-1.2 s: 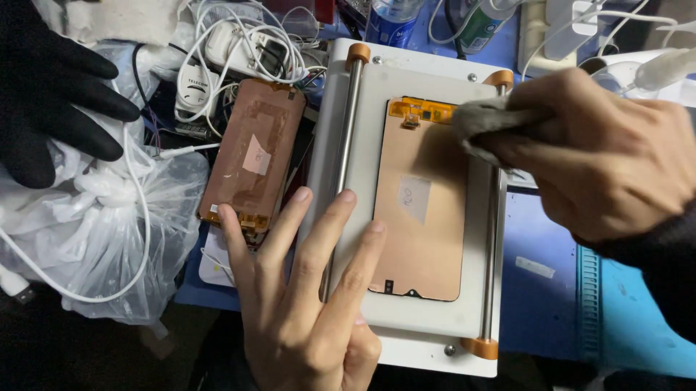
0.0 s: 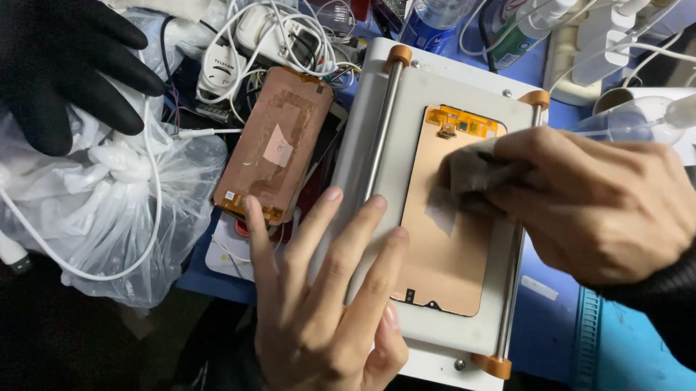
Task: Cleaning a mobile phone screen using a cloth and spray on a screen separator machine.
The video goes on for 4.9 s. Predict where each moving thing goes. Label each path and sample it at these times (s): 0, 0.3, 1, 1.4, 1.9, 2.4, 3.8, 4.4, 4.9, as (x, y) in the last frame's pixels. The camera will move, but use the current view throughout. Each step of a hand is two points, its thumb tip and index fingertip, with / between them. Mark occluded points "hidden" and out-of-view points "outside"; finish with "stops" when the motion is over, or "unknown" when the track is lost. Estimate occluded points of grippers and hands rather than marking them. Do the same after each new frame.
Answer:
gray cleaning cloth: (476, 176) (476, 227) (451, 326) (468, 141) (467, 147) (486, 132) (541, 158) (504, 228) (500, 179)
left hand: (382, 301)/(393, 236) (385, 303)/(394, 234) (395, 314)/(384, 230) (398, 324)/(409, 248) (395, 319)/(405, 249) (402, 316)/(414, 246) (358, 310)/(350, 240) (437, 321)/(399, 238) (433, 321)/(400, 256)
right hand: (503, 191)/(493, 189) (500, 244)/(487, 238) (513, 330)/(494, 290) (501, 164)/(479, 152) (497, 170)/(480, 162) (515, 150)/(490, 141) (572, 178)/(545, 167) (524, 260)/(527, 241) (542, 205)/(518, 196)

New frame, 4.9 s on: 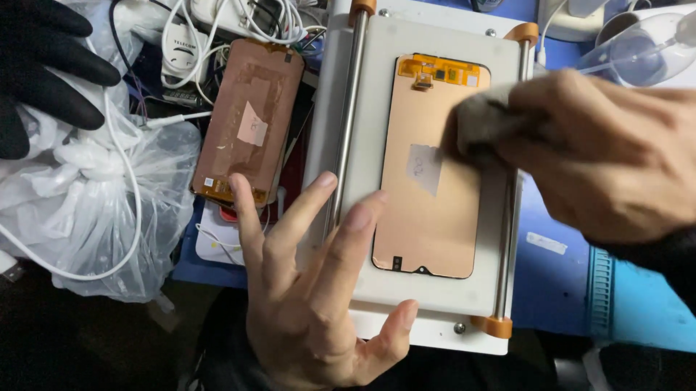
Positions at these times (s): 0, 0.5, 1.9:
gray cleaning cloth: (484, 129) (475, 113) (432, 197)
left hand: (414, 292)/(358, 227) (413, 285)/(366, 210) (439, 373)/(351, 217)
right hand: (532, 152)/(505, 145) (504, 141)/(477, 137) (479, 252)/(441, 226)

